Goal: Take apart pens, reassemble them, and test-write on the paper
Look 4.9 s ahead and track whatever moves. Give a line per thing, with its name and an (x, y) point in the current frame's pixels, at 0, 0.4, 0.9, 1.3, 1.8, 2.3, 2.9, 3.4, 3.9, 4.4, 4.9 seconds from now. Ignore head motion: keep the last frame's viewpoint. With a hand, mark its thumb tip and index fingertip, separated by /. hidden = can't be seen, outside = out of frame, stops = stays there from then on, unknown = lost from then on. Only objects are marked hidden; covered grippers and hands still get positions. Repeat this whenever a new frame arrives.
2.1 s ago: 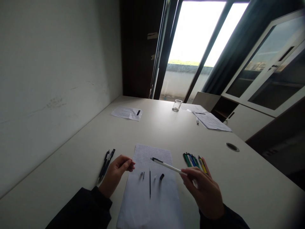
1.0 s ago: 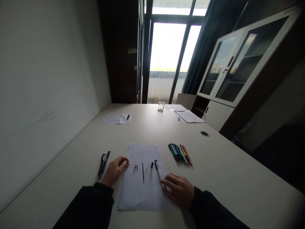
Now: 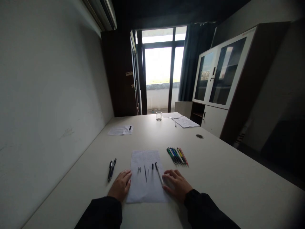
white pen barrel with black clip: (158, 172) (158, 172) (158, 172) (158, 172) (158, 172) (158, 172) (158, 172) (158, 171) (160, 161) (143, 167) (141, 168)
left hand: (129, 181)/(134, 174) (129, 181)/(133, 174) (129, 181)/(133, 174) (129, 181)/(134, 174) (129, 181)/(134, 174) (129, 182)/(133, 174) (131, 171)/(133, 173) (132, 170)/(135, 168) (132, 170)/(136, 165) (138, 171)/(138, 161) (137, 169)/(139, 167)
right hand: (166, 187)/(163, 178) (166, 187)/(162, 178) (166, 186)/(163, 180) (166, 185)/(163, 182) (164, 184)/(163, 179) (161, 179)/(165, 179) (160, 181)/(165, 182) (162, 178)/(165, 182) (165, 167)/(167, 173) (150, 167)/(151, 168) (152, 169)/(150, 162)

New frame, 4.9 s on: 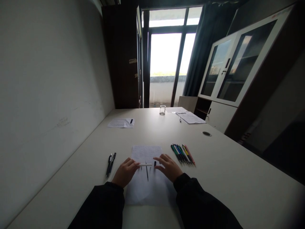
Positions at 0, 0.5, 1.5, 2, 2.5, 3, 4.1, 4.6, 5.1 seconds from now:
black rubber pen grip: (155, 164) (155, 162) (153, 163) (148, 166) (145, 161) (145, 162) (147, 163) (145, 161) (145, 160)
small white pen connector: (151, 168) (151, 168) (151, 168) (150, 168) (150, 167) (152, 163) (151, 163) (150, 159) (149, 158)
right hand: (156, 167)/(154, 159) (159, 162)/(158, 161) (156, 165)/(155, 163) (152, 168)/(150, 165) (152, 167)/(149, 163) (153, 164)/(152, 164) (153, 163)/(150, 161) (155, 162)/(152, 158) (154, 164)/(150, 160)

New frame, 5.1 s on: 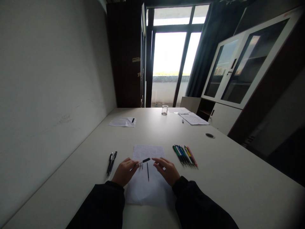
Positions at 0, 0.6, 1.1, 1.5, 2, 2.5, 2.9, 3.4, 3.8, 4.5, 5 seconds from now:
black rubber pen grip: (146, 160) (143, 157) (144, 159) (146, 161) (146, 162) (146, 162) (147, 164) (148, 166) (148, 166) (142, 157) (142, 157)
thin ink refill: (148, 172) (151, 175) (156, 163) (161, 158) (160, 157) (156, 159) (151, 164) (152, 165) (153, 166) hidden hidden
small white pen connector: (151, 158) (147, 154) (148, 157) (150, 159) (150, 160) (151, 161) (152, 164) (153, 165) (150, 161) (146, 154) (147, 155)
right hand: (155, 165)/(152, 160) (153, 172)/(152, 173) (157, 164)/(154, 163) (165, 156)/(163, 157) (164, 157)/(162, 157) (161, 159)/(159, 158) (155, 164)/(155, 164) (156, 164)/(156, 165) (154, 165)/(155, 169) (149, 170)/(146, 170) (145, 168)/(146, 170)

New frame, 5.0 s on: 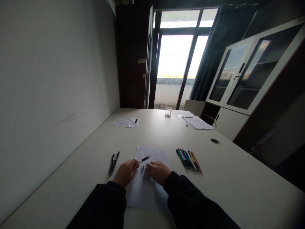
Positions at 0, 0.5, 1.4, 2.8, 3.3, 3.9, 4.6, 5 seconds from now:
small pen spring: (145, 169) (149, 163) (153, 160) (152, 159) (151, 160) (151, 160) (149, 156) (149, 157)
metal pen tip cone: (143, 169) (143, 169) (143, 169) (143, 169) (143, 169) (143, 169) (143, 167) (151, 160)
right hand: (148, 171)/(149, 173) (151, 168)/(151, 171) (155, 158)/(156, 158) (154, 158)/(155, 159) (151, 160)/(152, 161) (151, 160)/(152, 160) (144, 169)/(141, 169) (151, 161)/(149, 161)

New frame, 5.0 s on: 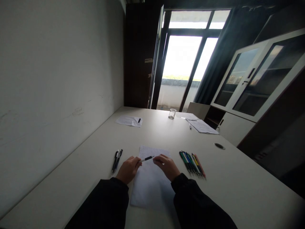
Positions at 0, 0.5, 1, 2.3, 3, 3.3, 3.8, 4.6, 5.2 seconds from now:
white pen barrel with black clip: (142, 161) (143, 162) (144, 163) (145, 165) (145, 164) (148, 167) (150, 170) (152, 169) (153, 164)
black rubber pen grip: (148, 158) (149, 160) (150, 162) (152, 164) (152, 163) (154, 166) (156, 171) (159, 171) (160, 166)
metal pen tip cone: (154, 160) (156, 158) (155, 160) (157, 164) (158, 163) (160, 167) (161, 171) (165, 170) (165, 165)
left hand: (140, 163)/(142, 164) (140, 164)/(142, 165) (141, 165)/(143, 165) (141, 166)/(144, 165) (142, 165)/(144, 165) (145, 167)/(147, 167) (147, 170)/(149, 171) (148, 170)/(153, 169) (150, 165)/(151, 163)
right hand: (155, 161)/(153, 161) (156, 159)/(154, 158) (155, 160)/(155, 163) (157, 163)/(158, 167) (156, 166)/(156, 162) (159, 166)/(159, 170) (158, 172)/(160, 174) (164, 167)/(168, 181) (164, 166)/(164, 173)

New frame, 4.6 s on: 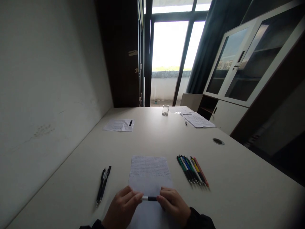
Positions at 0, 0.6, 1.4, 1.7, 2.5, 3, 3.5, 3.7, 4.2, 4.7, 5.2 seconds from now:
white pen barrel with black clip: (144, 198) (145, 190) (145, 193) (143, 191) (141, 191) (166, 172) (169, 173) (172, 172) (172, 172) (179, 174) (152, 168)
black rubber pen grip: (152, 198) (154, 191) (154, 193) (152, 189) (148, 191) (161, 185) (164, 184) (165, 181) (166, 180) (166, 178) (141, 168)
metal pen tip cone: (159, 199) (160, 191) (160, 194) (159, 189) (159, 190) (159, 191) (160, 191) (162, 186) (162, 186) (161, 179) (137, 167)
left hand: (139, 199)/(146, 197) (141, 191)/(142, 188) (141, 194)/(142, 195) (139, 192)/(139, 192) (138, 193)/(137, 180) (131, 183)/(130, 173) (130, 181)/(129, 173) (129, 182)/(129, 173) (128, 182)/(129, 174) (131, 204)/(142, 203) (140, 221)/(151, 205)
right hand: (158, 195)/(165, 211) (159, 191)/(160, 199) (158, 191)/(161, 204) (156, 193)/(157, 192) (146, 195)/(145, 191) (164, 178)/(174, 158) (167, 174)/(176, 157) (170, 173)/(180, 157) (170, 172)/(180, 156) (168, 172)/(174, 170) (142, 166)/(139, 169)

